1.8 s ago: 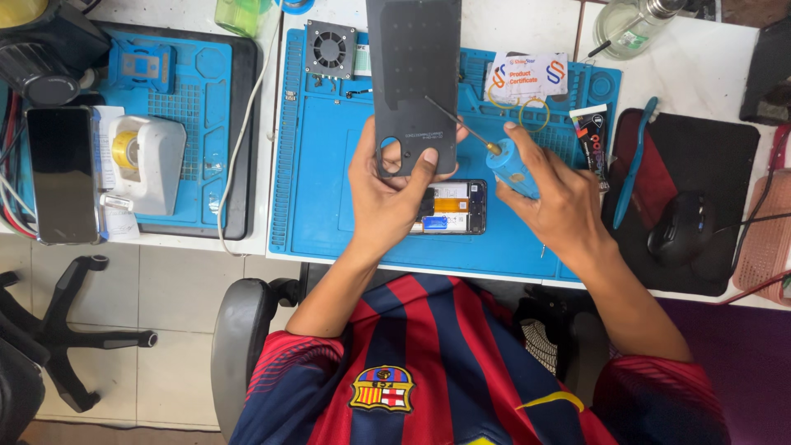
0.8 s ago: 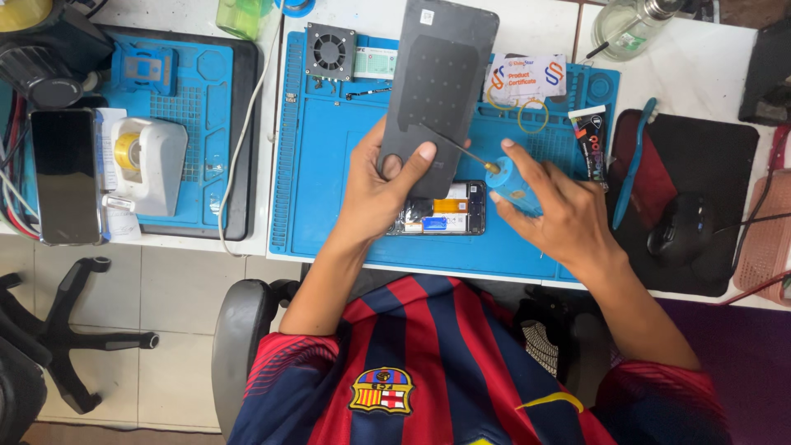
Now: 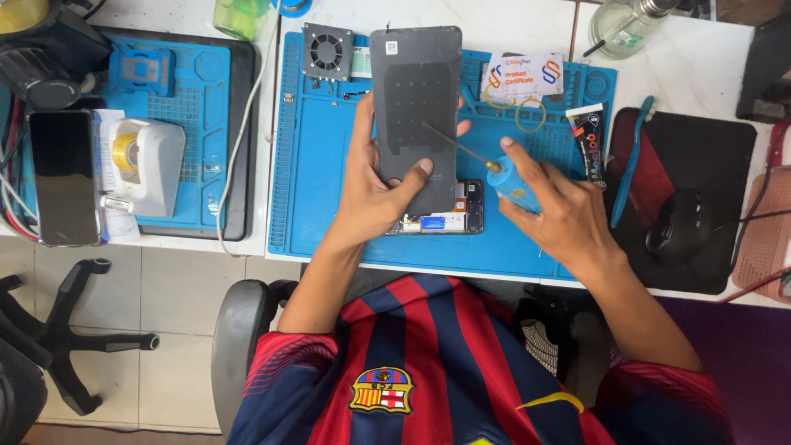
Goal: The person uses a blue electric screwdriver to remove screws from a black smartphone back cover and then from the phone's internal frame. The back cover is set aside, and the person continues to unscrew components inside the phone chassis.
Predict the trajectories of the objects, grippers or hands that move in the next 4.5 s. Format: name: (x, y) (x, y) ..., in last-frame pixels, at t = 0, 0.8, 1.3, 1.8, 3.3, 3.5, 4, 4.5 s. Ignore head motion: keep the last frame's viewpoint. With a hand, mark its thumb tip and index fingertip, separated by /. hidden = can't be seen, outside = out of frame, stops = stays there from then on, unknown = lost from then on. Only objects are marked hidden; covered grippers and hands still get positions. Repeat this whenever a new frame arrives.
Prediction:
blue electric screwdriver: (514, 184) (519, 176) (530, 167) (517, 183) (521, 182) (523, 175) (525, 176) (531, 175)
black phone back cover: (415, 120) (422, 129) (426, 139) (418, 148) (419, 160) (422, 162) (420, 162) (423, 170)
left hand: (430, 165)/(405, 89) (429, 174)/(416, 104) (429, 182)/(418, 106) (431, 163)/(418, 100) (431, 176)/(404, 101) (433, 178)/(407, 101) (431, 182)/(407, 103) (427, 189)/(417, 109)
right hand: (505, 196)/(508, 142) (507, 184)/(515, 129) (518, 176)/(528, 118) (509, 192)/(512, 138) (511, 190)/(518, 135) (514, 183)/(521, 127) (515, 183)/(523, 129) (520, 181)/(528, 126)

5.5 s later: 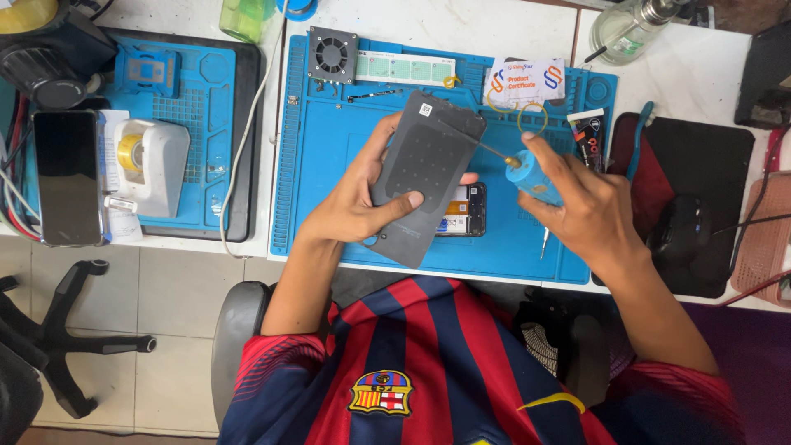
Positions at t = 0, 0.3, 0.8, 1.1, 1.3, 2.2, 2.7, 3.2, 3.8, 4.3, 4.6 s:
blue electric screwdriver: (535, 180) (541, 174) (533, 180) (534, 180) (543, 181) (533, 205) (533, 199) (533, 201) (532, 194) (529, 188) (525, 193)
black phone back cover: (421, 177) (416, 179) (394, 177) (390, 178) (393, 182) (385, 176) (378, 181) (381, 190) (382, 185) (379, 194) (373, 183)
left hand: (419, 200)/(424, 113) (409, 200)/(419, 112) (388, 202)/(415, 97) (381, 208)/(423, 96) (383, 210)/(430, 102) (374, 203)/(440, 102) (372, 208)/(441, 114) (376, 212)/(449, 121) (374, 209)/(447, 120) (373, 216)/(446, 128) (368, 206)/(435, 108)
right hand: (525, 184)/(531, 131) (532, 180)/(538, 128) (525, 193)/(528, 138) (527, 191)/(529, 138) (534, 189)/(540, 138) (529, 216)/(526, 167) (529, 213)/(528, 161) (528, 217)/(525, 166) (528, 210)/(525, 158) (526, 203)/(524, 150) (522, 209)/(519, 159)

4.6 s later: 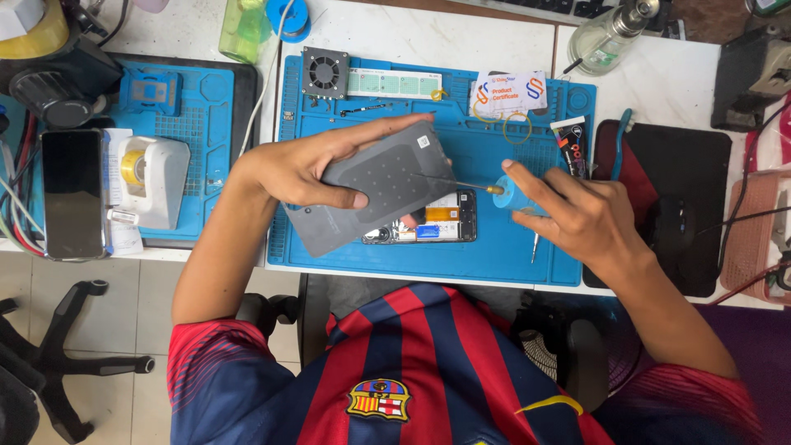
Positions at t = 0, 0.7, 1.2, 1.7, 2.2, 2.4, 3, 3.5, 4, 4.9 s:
blue electric screwdriver: (518, 198) (520, 188) (517, 192) (517, 187) (516, 181) (522, 175) (519, 182) (527, 177) (522, 174) (521, 171)
black phone back cover: (370, 188) (377, 198) (374, 191) (378, 198) (381, 203) (383, 207) (383, 201) (383, 203) (386, 202) (389, 202)
left hand: (365, 211)/(427, 116) (369, 222)/(438, 140) (369, 216)/(433, 128) (372, 220)/(439, 138) (375, 224)/(446, 142) (378, 231)/(449, 151) (379, 223)/(446, 150) stops
right hand: (517, 214)/(510, 165) (518, 207)/(512, 154) (518, 209)/(510, 159) (515, 204)/(510, 153) (515, 197)/(510, 145) (519, 190)/(516, 137) (520, 196)/(511, 143) (529, 194)/(525, 137) (521, 193)/(516, 135) (519, 189)/(516, 131)

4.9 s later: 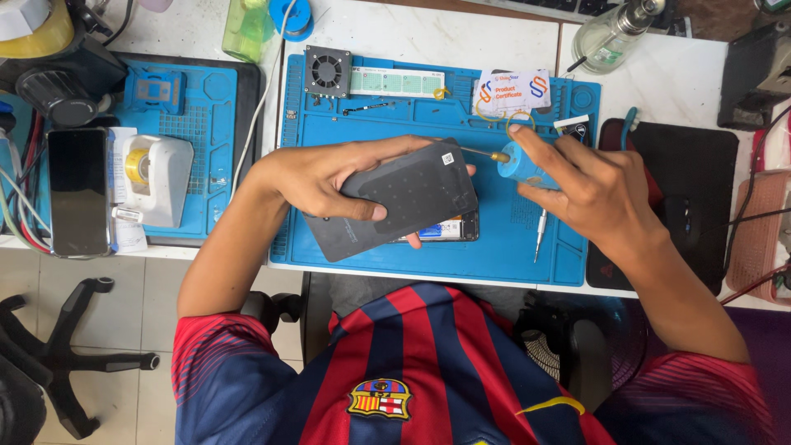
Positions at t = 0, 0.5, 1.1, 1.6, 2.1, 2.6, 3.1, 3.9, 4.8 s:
blue electric screwdriver: (524, 168) (531, 177) (519, 176) (535, 155) (557, 155) (555, 166) (527, 171) (477, 203) (505, 208)
black phone back cover: (391, 199) (394, 145) (407, 159) (405, 160) (407, 132) (431, 142) (431, 149) (439, 157) (439, 157)
opened smartphone chassis with exposed battery: (423, 215) (423, 215) (423, 215) (423, 215) (423, 215) (423, 215) (423, 215) (414, 209) (412, 133)
left hand: (385, 218)/(451, 150) (388, 177)/(408, 76) (399, 183)/(398, 88) (399, 184)/(395, 88) (395, 158)/(403, 95) (422, 157)/(449, 111) (431, 164)/(441, 109) (387, 242)/(374, 143) (425, 135)/(391, 97)
right hand: (522, 187)/(519, 128) (519, 183)/(524, 134) (508, 184)/(511, 133) (521, 163)/(533, 110) (526, 166)/(549, 110) (534, 168)/(544, 138) (509, 183)/(516, 151) (456, 242)/(461, 176) (473, 213)/(498, 167)

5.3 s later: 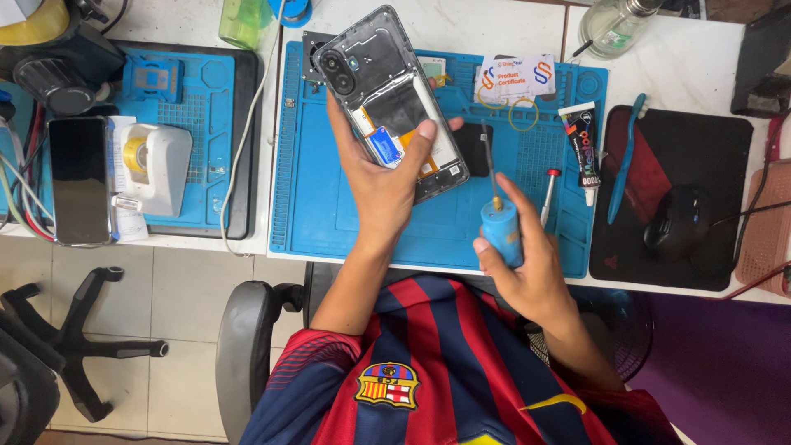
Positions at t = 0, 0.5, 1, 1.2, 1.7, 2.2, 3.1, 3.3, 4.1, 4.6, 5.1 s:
blue electric screwdriver: (501, 234) (490, 235) (491, 235) (492, 235) (494, 231) (492, 229) (516, 214) (486, 231) (495, 223) (527, 212) (470, 192)
opened smartphone chassis with exposed battery: (391, 104) (393, 100) (387, 98) (388, 99) (396, 101) (393, 97) (398, 111) (383, 101) (411, 114) (396, 120) (400, 178)
left hand: (430, 125)/(348, 63) (449, 140)/(341, 68) (449, 143)/(328, 73) (448, 143)/(329, 74) (453, 148)/(343, 74) (449, 146)/(341, 71) (452, 161)/(353, 74) (444, 152)/(335, 75) (461, 164)/(362, 76) (437, 163)/(361, 99) (391, 201)/(376, 155)
right hand: (479, 242)/(505, 177) (470, 245)/(498, 177) (475, 247)/(500, 179) (474, 246)/(500, 179) (476, 241)/(506, 175) (477, 236)/(502, 172) (493, 221)/(522, 158) (472, 239)/(491, 175) (478, 231)/(500, 165) (495, 218)/(527, 161) (431, 221)/(469, 159)

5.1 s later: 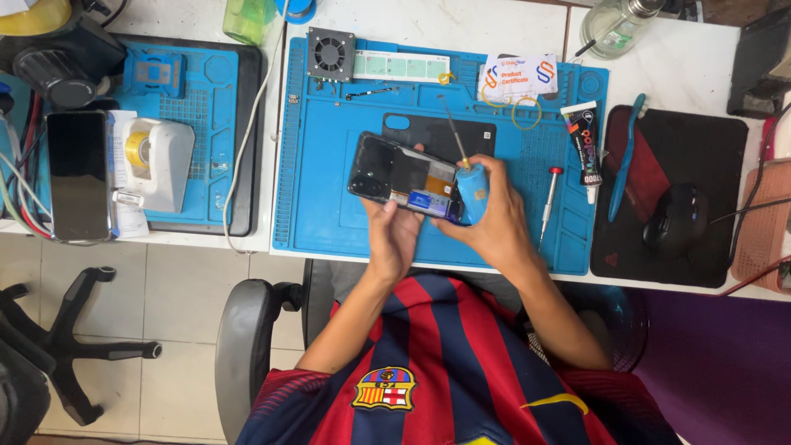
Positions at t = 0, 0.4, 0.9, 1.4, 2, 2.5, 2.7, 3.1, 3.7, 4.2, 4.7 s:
blue electric screwdriver: (473, 192) (490, 205) (496, 203) (510, 202) (536, 221) (542, 257) (543, 265) (553, 280) (558, 279) (565, 294) (577, 304)
opened smartphone chassis with exposed battery: (407, 178) (431, 203) (441, 206) (442, 232) stops
left hand: (394, 200)/(378, 153) (415, 226)/(383, 158) (419, 234)/(385, 168) (431, 218)/(416, 145) (450, 207)/(447, 191) (452, 236)/(442, 226) (447, 240)/(436, 234) (439, 247)/(427, 246) (457, 248)/(423, 243) (442, 264)/(437, 257) (443, 260)/(433, 254)
right hand: (433, 220)/(473, 158) (461, 238)/(488, 175) (472, 225)/(485, 173) (501, 220)/(481, 173) (529, 244)/(497, 186) (554, 286)/(512, 221) (563, 296)/(517, 228) (568, 320)/(524, 245) (559, 308)/(512, 242) (569, 331)/(519, 257) (580, 337)/(534, 261)

